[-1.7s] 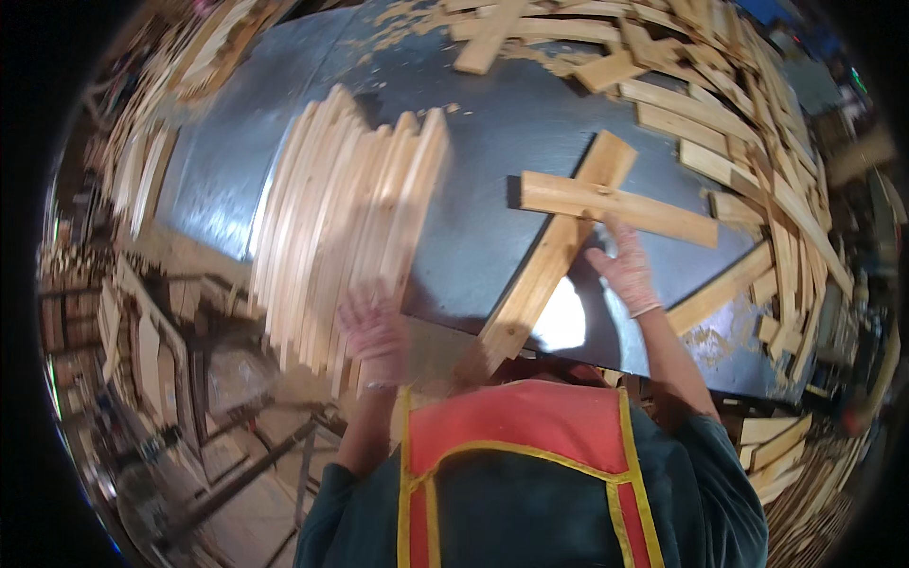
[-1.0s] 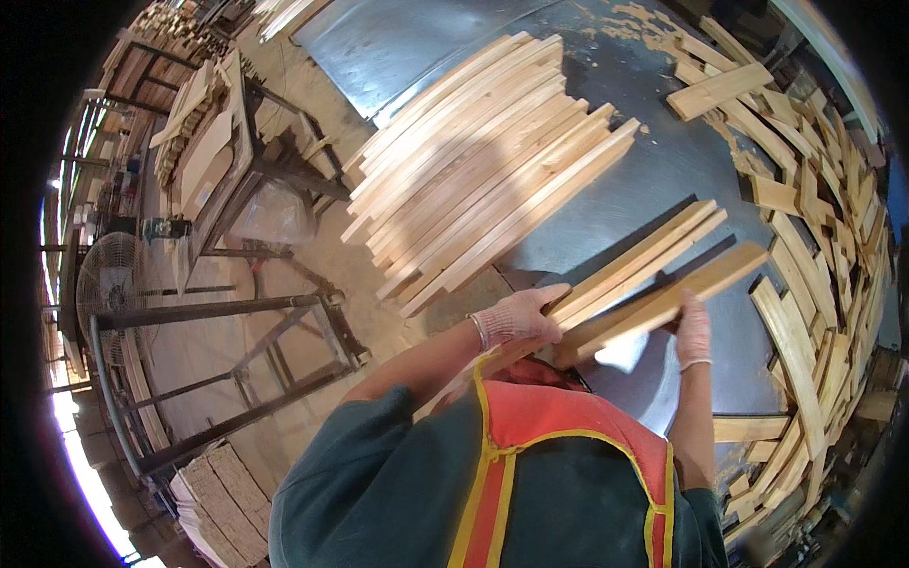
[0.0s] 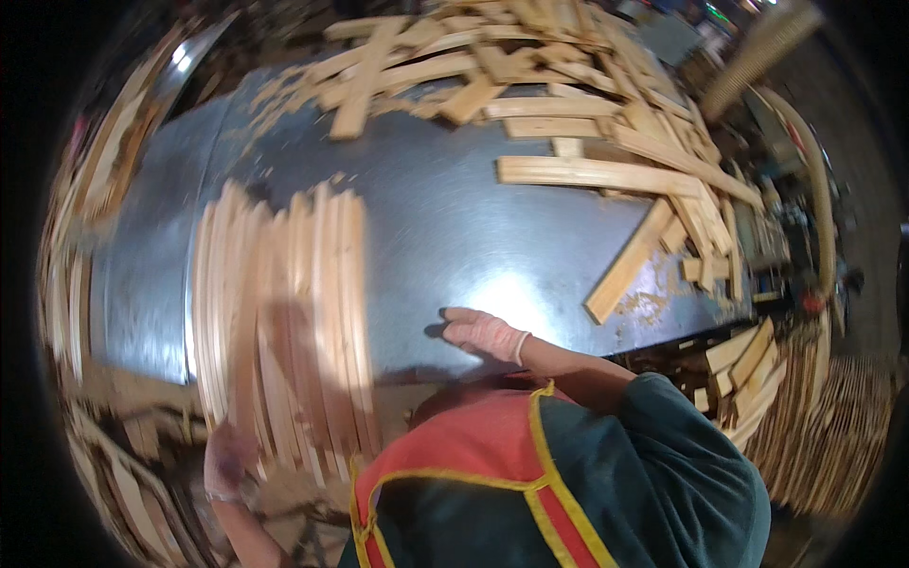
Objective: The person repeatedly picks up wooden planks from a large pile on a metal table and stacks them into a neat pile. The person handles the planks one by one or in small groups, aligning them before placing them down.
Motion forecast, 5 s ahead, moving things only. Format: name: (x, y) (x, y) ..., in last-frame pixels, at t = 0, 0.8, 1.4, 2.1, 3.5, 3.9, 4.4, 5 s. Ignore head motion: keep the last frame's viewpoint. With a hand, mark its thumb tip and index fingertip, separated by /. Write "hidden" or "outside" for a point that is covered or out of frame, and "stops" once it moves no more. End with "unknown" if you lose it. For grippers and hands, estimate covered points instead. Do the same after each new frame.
long wooden plank: (599, 173) (599, 192) (521, 213) (354, 370) hidden hidden hidden hidden
wooden plank: (689, 163) (689, 163) (589, 155) (345, 392) hidden hidden hidden hidden
bundle of wooden planks: (310, 327) (310, 327) (310, 327) (340, 356) (402, 54) (407, 278) (389, 307) (363, 322)
left hand: (229, 426)/(236, 416) (400, 353)/(371, 305) (473, 325)/(439, 305) (312, 457)/(299, 458) (333, 152)/(281, 105) (357, 327)/(336, 293) (344, 425)/(322, 394) (333, 450)/(340, 443)
right hand: (447, 333)/(445, 314) (548, 234)/(545, 241) (613, 191)/(608, 159) (379, 313)/(381, 307) (453, 115)/(471, 56) (453, 316)/(454, 265) (435, 316)/(459, 283) (385, 344)/(402, 300)

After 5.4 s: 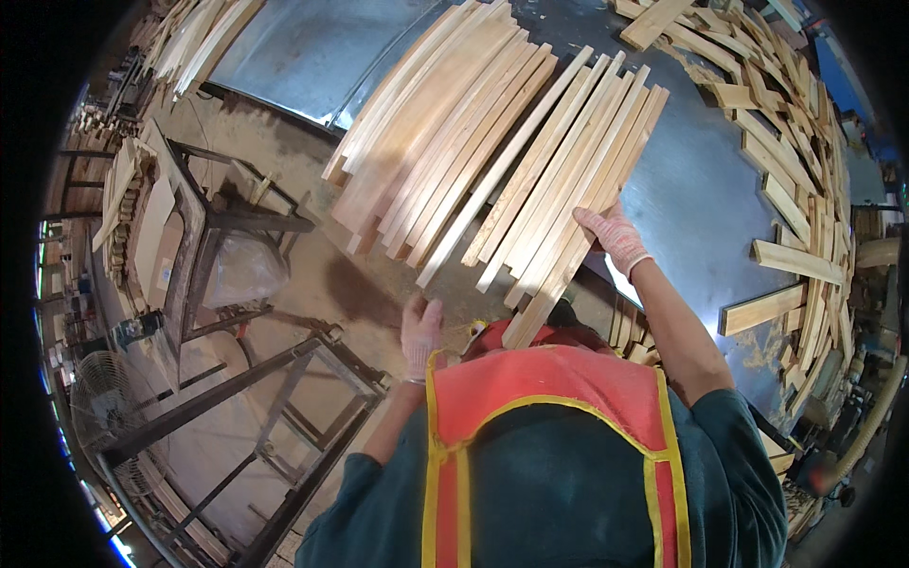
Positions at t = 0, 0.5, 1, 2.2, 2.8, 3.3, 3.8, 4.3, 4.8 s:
bundle of wooden planks: (568, 185) (562, 167) (570, 154) (578, 133) stops
knotted wooden plank: (798, 263) (798, 263) (798, 263) (773, 208) (755, 161) (721, 145) (786, 462) hidden hidden
wooden plank: (763, 308) (763, 308) (763, 308) (760, 306) (684, 228) hidden hidden hidden hidden
golden wooden plank: hidden hidden hidden hidden hidden (808, 278) (808, 278) (800, 272) (780, 263)
bark-edged wooden plank: hidden hidden hidden hidden hidden hidden (818, 296) (820, 278) (798, 264)
left hand: (439, 300)/(430, 290) (429, 232)/(452, 240) (384, 211)/(392, 189) (694, 259)/(707, 215) (648, 237)/(635, 209) (622, 247)/(627, 219) (669, 259)/(671, 240) (719, 288)/(718, 271) (723, 289)/(713, 267)
right hand: (575, 208)/(598, 193) (573, 213)/(587, 197) (550, 203)/(580, 185) (756, 295)/(773, 311) (668, 232)/(678, 221) (649, 205)/(628, 189) (771, 458)/(766, 460) (806, 338)/(814, 336) (773, 288)/(791, 288)

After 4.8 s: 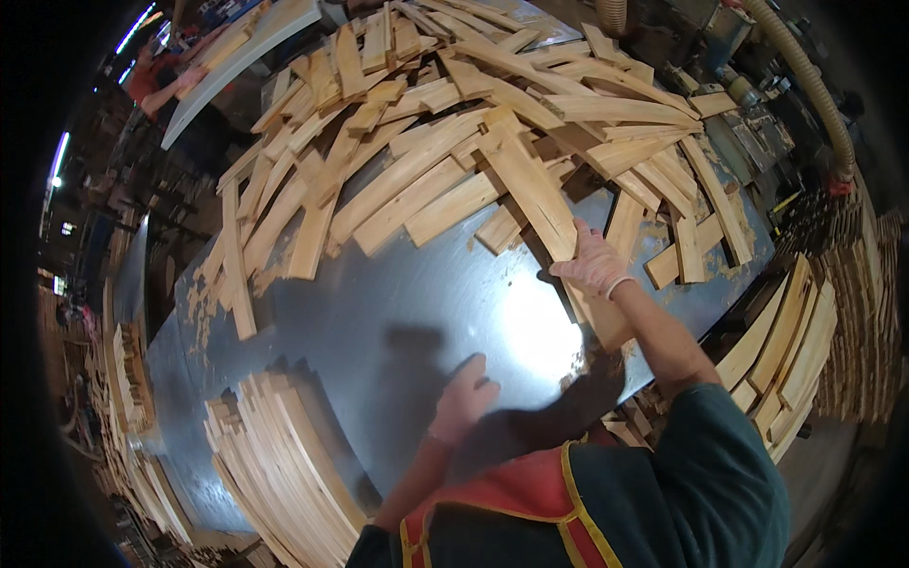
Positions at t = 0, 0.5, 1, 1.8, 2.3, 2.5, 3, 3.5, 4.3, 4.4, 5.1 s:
golden wooden plank: (547, 213) (421, 380) (343, 439) (365, 458) (369, 458) (333, 475) (328, 484) (328, 484) (328, 484) (328, 484) hidden
bark-edged wooden plank: (537, 223) (404, 392) (331, 448) (349, 454) (300, 454) (273, 502) (266, 496) (327, 149) hidden hidden hidden
pale wooden plank: hidden hidden hidden hidden hidden (440, 223) (440, 223) (440, 223) (461, 267) (479, 303) (706, 282)
left hand: (495, 386)/(480, 363) (417, 467)/(426, 426) (393, 507)/(354, 494) (377, 500)/(366, 471) (362, 518)/(358, 493) (324, 549)/(317, 526) (316, 532)/(312, 509) (420, 464)/(417, 460) (437, 448)/(409, 433) (422, 444)/(409, 428) (464, 455)/(464, 437)
right hand: (555, 273)/(581, 219) (423, 443)/(452, 389) (361, 482)/(365, 444) (367, 460)/(362, 447) (374, 460)/(366, 436) (344, 481)/(334, 460) (354, 537)/(345, 527) (376, 228)/(382, 208) (464, 282)/(438, 264) (476, 323)/(447, 314) (651, 404)/(657, 385)

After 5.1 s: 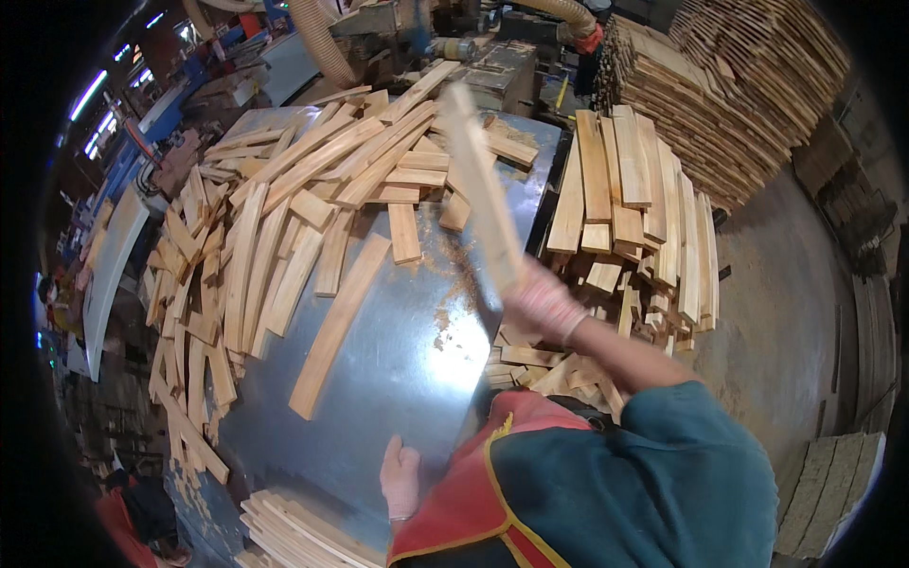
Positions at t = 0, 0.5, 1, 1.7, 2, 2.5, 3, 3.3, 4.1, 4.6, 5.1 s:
pale wooden plank: (483, 192) (670, 176) hidden hidden hidden hidden hidden hidden hidden hidden hidden
wooden plank: (386, 159) (386, 159) (277, 204) (277, 285) (359, 270) (515, 194) (590, 177) (578, 161) hidden hidden hidden
wide wooden plank: hidden hidden hidden hidden hidden hidden (381, 167) (381, 167) (354, 273) (327, 383) (312, 518)
left hand: (416, 455)/(411, 443) (423, 444)/(408, 433) (366, 450)/(336, 454) (370, 441)/(341, 446) (363, 442)/(337, 447) (361, 463)/(338, 458) (367, 468)/(342, 463) (373, 471)/(347, 466) (378, 470)/(351, 463) (364, 453)/(349, 448) (367, 546)/(338, 549)
right hand: (520, 306)/(514, 290) (662, 200)/(664, 188) (314, 193)/(304, 173) (293, 298)/(282, 300) (398, 302)/(383, 269) (518, 240)/(532, 195) (601, 176)/(604, 155) (415, 170)/(422, 173) (381, 305)/(379, 305) (373, 403)/(364, 407) (370, 258)/(375, 269)

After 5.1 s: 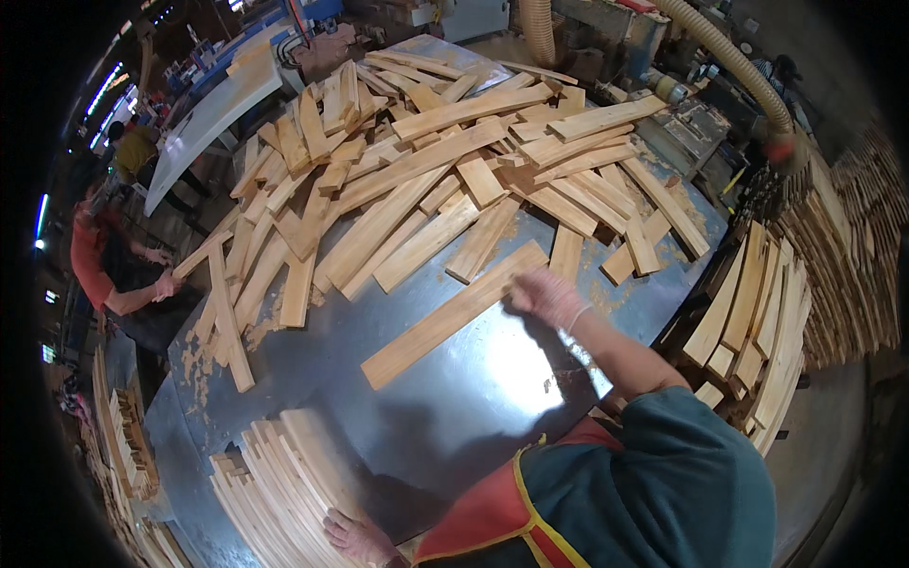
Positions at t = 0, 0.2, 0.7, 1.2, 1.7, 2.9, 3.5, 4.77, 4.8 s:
bunch of wooden planks: hidden (587, 158) (570, 151) (574, 152) (568, 164) (577, 189) (536, 274) (421, 412) (421, 412)
wooden plank: hidden hidden hidden hidden hidden hidden (502, 298) (354, 471) (349, 478)
left hand: (359, 516)/(330, 508) (382, 471)/(348, 457) (408, 437)/(380, 431) (408, 436)/(379, 432) (407, 439)/(379, 432) (536, 159)/(519, 163) (519, 359)/(500, 324) (379, 511)/(351, 501) (375, 513)/(345, 505)
right hand: (520, 268)/(519, 280) (564, 191)/(548, 210) (547, 165)/(543, 170) (553, 166)/(533, 180) (546, 208)/(542, 207) (615, 191)/(605, 190) (558, 301)/(557, 277) (453, 423)/(461, 391) (453, 425)/(461, 393)

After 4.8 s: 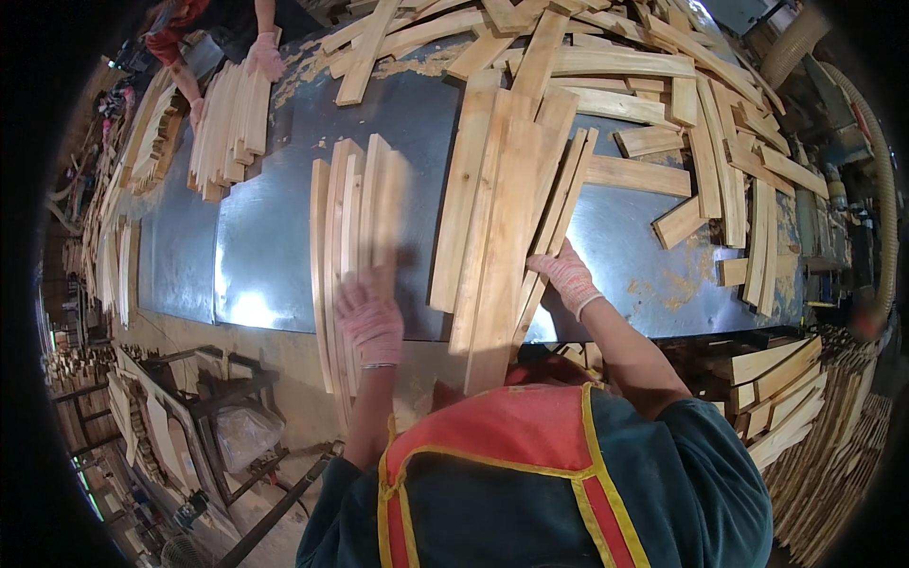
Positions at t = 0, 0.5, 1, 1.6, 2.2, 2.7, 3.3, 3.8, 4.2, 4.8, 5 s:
bunch of wooden planks: (508, 227) (529, 216) (472, 242) (382, 280) (376, 274) (381, 267) (377, 266) (340, 255) (284, 259) (259, 236) (197, 147)
wooden plank: (386, 244) (378, 261) (378, 261) hidden hidden hidden hidden hidden hidden hidden hidden
knotted golden plank: hidden hidden (529, 200) (461, 211) (429, 198) stops
short wooden plank: (540, 60) (540, 60) (540, 60) (540, 60) (540, 60) (545, 70) (423, 253) (396, 233) (322, 236) (308, 220) (264, 113)
left hand: (385, 295)/(365, 266) (514, 276)/(464, 235) (447, 307)/(401, 250) (337, 312)/(322, 308) (334, 310)/(328, 308) (339, 310)/(328, 309) (350, 311)/(338, 312) (313, 261)/(312, 261) (263, 265)/(265, 260) (232, 244)/(230, 218) (174, 208)/(162, 174)
right hand: (528, 259)/(546, 240) (548, 263)/(554, 245) (484, 262)/(501, 241) (447, 234)/(468, 207) (427, 198)/(426, 186) (519, 98)/(540, 74) (438, 312)/(450, 262) (376, 261)/(422, 244) (309, 262)/(332, 249) (297, 251)/(311, 225) (230, 187)/(250, 146)

